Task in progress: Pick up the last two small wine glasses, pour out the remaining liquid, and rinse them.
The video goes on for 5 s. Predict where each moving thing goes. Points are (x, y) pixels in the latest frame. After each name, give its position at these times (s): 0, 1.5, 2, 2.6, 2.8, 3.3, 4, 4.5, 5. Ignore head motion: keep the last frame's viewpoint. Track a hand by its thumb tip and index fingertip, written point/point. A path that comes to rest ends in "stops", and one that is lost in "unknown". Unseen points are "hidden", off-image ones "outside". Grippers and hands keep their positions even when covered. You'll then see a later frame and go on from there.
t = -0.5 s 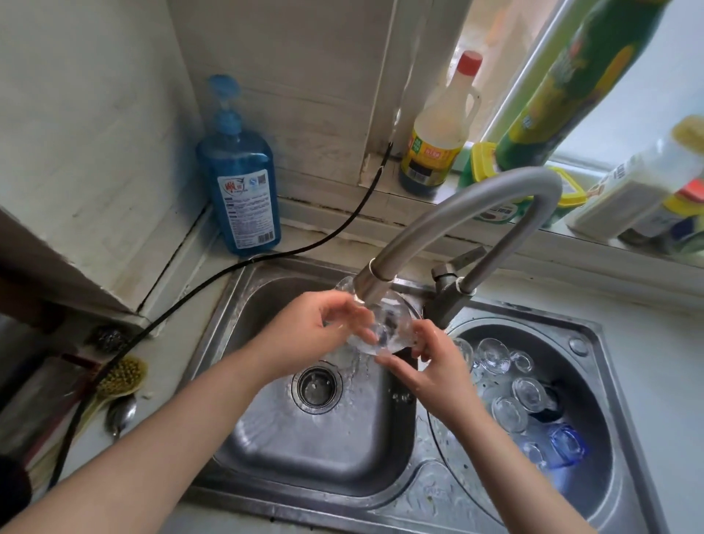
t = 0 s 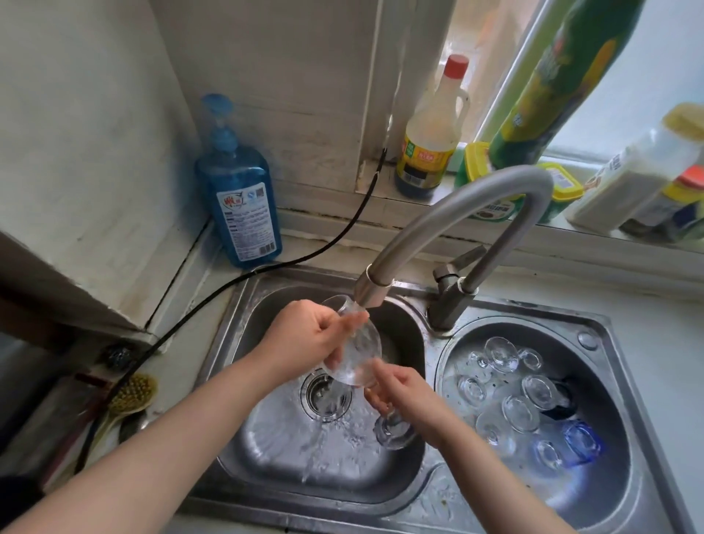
clear stemmed wine glass: (361, 359) (325, 335) (323, 340) (327, 338) (329, 348) (321, 351) (338, 354) (335, 333) (327, 340)
left hand: (368, 311)/(341, 356) (341, 369)/(336, 312) (344, 373)/(333, 312) (341, 373)/(337, 305) (342, 387)/(339, 316) (345, 392)/(327, 328) (308, 326)/(361, 342) (305, 318)/(351, 319) (326, 322)/(345, 330)
right hand: (365, 360)/(354, 390) (361, 347)/(323, 338) (339, 368)/(314, 354) (354, 372)/(326, 353) (338, 387)/(317, 371) (357, 365)/(351, 362) (323, 323)/(333, 316) (365, 383)/(361, 364) (314, 314)/(321, 332)

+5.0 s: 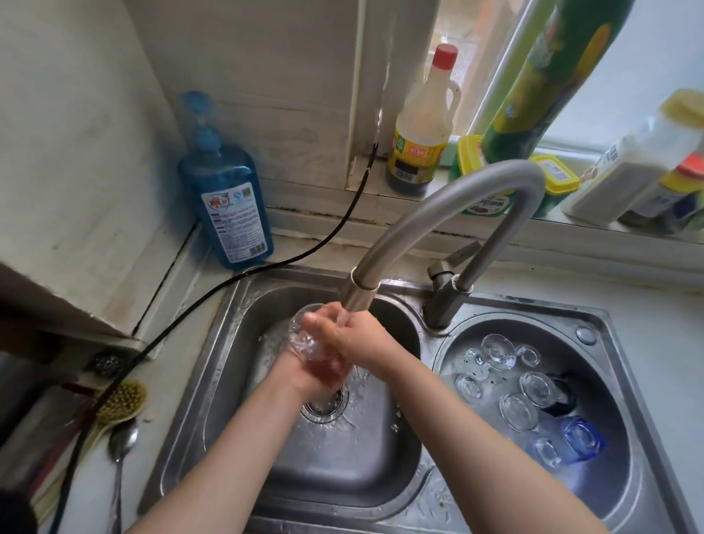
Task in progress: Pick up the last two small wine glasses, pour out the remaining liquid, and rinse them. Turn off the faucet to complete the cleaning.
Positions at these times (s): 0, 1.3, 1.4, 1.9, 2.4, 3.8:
clear stemmed wine glass: (318, 344) (365, 381) (390, 395) (655, 508) (610, 504) (571, 476)
left hand: (318, 324)/(336, 333) (337, 339)/(378, 384) (359, 357)/(390, 406) (504, 430)/(490, 412) (495, 449)/(511, 418) (461, 457)/(441, 429)
right hand: (303, 317)/(311, 335) (378, 427)/(385, 357) (411, 410)/(429, 357) outside (668, 514)/(641, 469) (494, 282)/(484, 260)

